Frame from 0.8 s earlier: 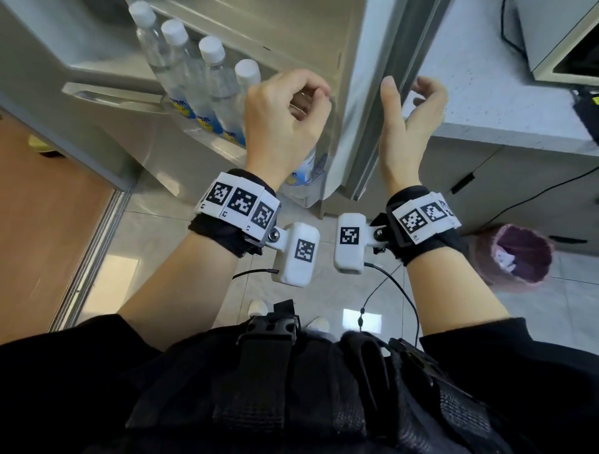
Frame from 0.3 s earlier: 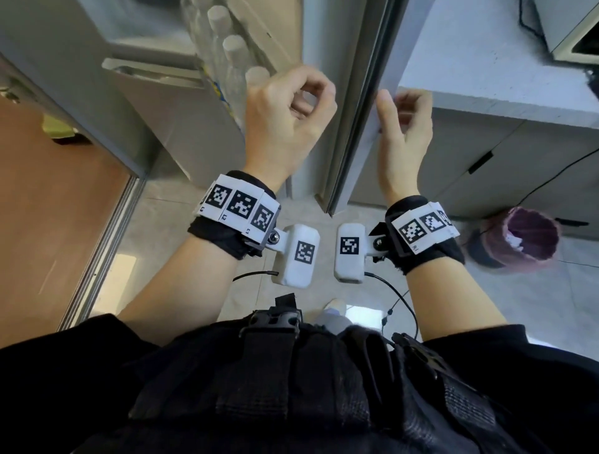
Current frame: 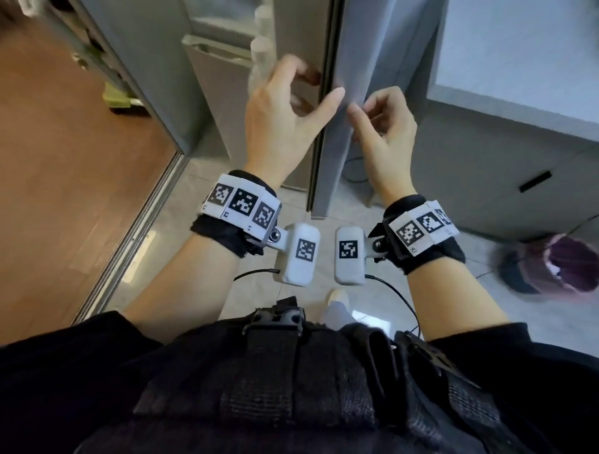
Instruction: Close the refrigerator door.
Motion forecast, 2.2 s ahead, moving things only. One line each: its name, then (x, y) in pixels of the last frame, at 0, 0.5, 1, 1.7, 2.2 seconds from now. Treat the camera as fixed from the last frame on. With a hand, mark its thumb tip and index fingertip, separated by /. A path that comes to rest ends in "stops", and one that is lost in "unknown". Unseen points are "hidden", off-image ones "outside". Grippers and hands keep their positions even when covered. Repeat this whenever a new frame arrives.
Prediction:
grey refrigerator door: (344, 84) (197, 6) outside outside outside
left hand: (341, 85)/(310, 81) (127, 21)/(99, 16) outside outside outside
right hand: (352, 105)/(366, 115) (190, 57)/(188, 55) outside outside outside

